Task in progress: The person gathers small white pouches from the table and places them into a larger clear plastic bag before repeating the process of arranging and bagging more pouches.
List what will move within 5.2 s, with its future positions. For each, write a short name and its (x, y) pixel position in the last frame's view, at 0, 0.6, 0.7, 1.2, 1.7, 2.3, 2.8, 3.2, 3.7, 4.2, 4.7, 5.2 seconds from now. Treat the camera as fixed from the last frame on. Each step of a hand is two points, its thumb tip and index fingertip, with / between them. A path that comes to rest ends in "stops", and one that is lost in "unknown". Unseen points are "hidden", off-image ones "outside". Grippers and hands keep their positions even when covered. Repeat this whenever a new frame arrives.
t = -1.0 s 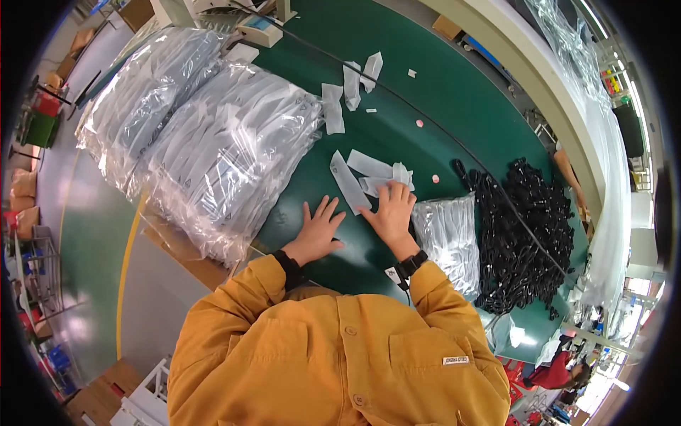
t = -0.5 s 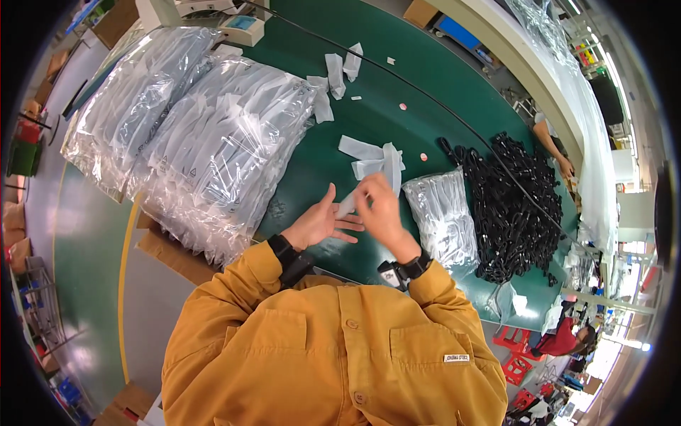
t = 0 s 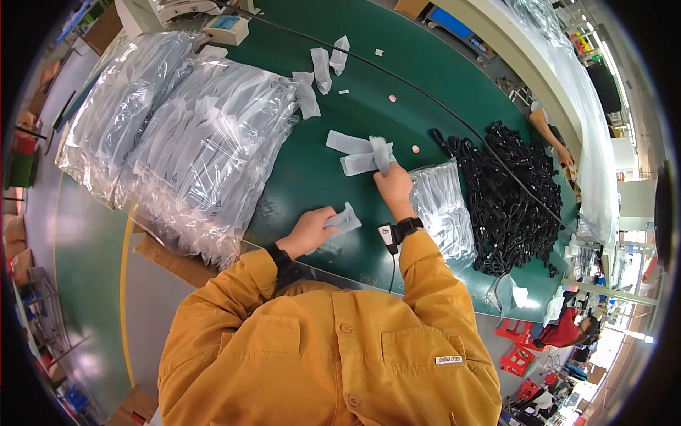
small white pouch: (342, 222) (336, 241) (337, 243) (343, 238) hidden hidden hidden hidden hidden hidden hidden hidden
small white pouch: (381, 155) (354, 210) (348, 209) (351, 232) (351, 232) hidden hidden hidden hidden hidden hidden hidden
small white pouch: (362, 163) (362, 163) (362, 163) (362, 163) (339, 172) (328, 212) (343, 227) hidden hidden hidden hidden hidden
small white pouch: (350, 143) (350, 143) (350, 143) (350, 143) (350, 143) (350, 143) (340, 152) (325, 195) (357, 154) (350, 173) (335, 187) (341, 211)
left hand: (334, 227)/(333, 220) (339, 246)/(343, 240) (340, 248)/(343, 242) (345, 241)/(348, 232) (346, 249)/(354, 227) (344, 245)/(350, 227) (342, 244)/(347, 222) (343, 237)/(346, 215) (339, 240)/(345, 214) (340, 238)/(345, 209) (343, 235)/(348, 208) (343, 242)/(343, 218)
right hand: (376, 173)/(389, 171) (346, 196)/(348, 188) (349, 206)/(351, 192) (360, 185)/(361, 175) (340, 172)/(341, 169) (349, 223)/(351, 212) (357, 169)/(359, 155) (342, 196)/(339, 183) (356, 158)/(354, 151) (340, 152)/(340, 156) (352, 197)/(353, 181) (317, 123)/(314, 111)

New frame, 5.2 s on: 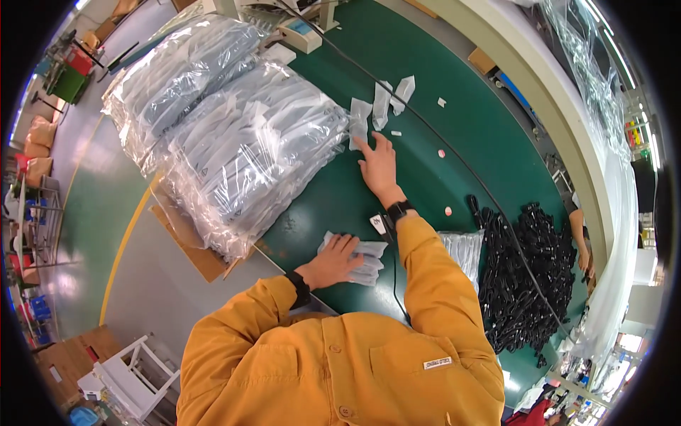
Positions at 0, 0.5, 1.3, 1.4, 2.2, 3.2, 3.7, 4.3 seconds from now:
small white pouch: (360, 124) (405, 192) (355, 234) (355, 235) (348, 261) (436, 315) (429, 306) hidden
clear plastic bag of white pouches: (461, 262) (461, 262) (461, 262) (461, 262) (461, 262) (450, 284) (456, 301) (446, 285)
left hand: (350, 278)/(358, 256) (349, 278)/(355, 259) (343, 279)/(364, 254) (342, 279)/(363, 254) (333, 272)/(353, 256) (425, 303)/(424, 299) (430, 321)/(430, 320) (415, 324)/(420, 318)
right hand: (364, 156)/(364, 143) (411, 161)/(413, 160) (370, 251)/(374, 234) (369, 254)/(373, 236) (341, 281)/(363, 256) (436, 331)/(429, 312) (413, 306)/(427, 289) (406, 297)/(429, 287)

